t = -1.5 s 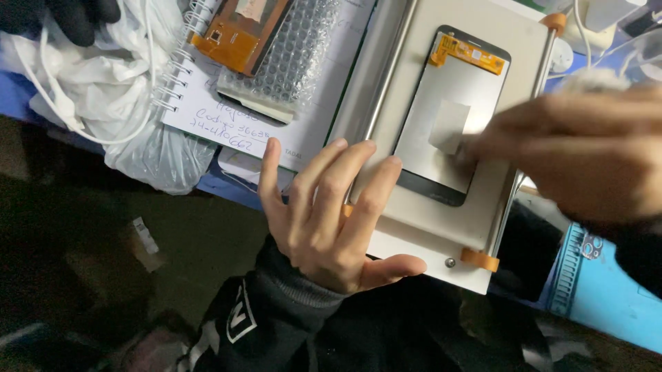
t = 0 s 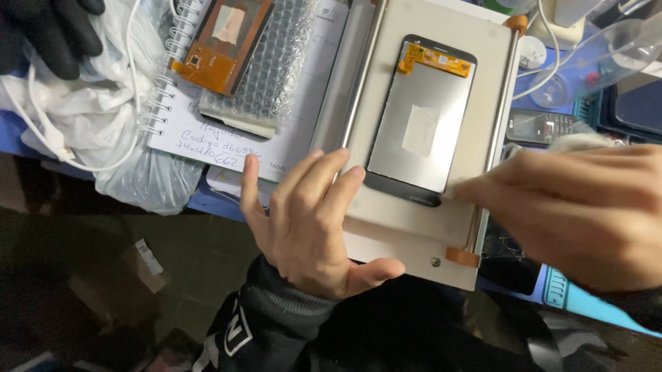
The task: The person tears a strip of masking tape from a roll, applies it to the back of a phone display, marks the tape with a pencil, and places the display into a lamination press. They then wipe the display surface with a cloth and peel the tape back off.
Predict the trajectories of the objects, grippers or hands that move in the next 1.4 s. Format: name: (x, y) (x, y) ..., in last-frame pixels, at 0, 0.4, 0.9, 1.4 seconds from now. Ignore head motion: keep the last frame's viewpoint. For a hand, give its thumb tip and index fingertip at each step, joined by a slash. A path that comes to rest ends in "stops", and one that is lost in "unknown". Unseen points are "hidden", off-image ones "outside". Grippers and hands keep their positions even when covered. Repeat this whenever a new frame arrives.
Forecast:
small whitish wiping cloth: (577, 144) (498, 172) (468, 185) (553, 130)
left hand: (399, 268)/(351, 173) (406, 269)/(369, 166) stops
right hand: (497, 208)/(469, 186) (524, 173)/(510, 159) (507, 183)/(474, 178) (499, 196)/(473, 176)

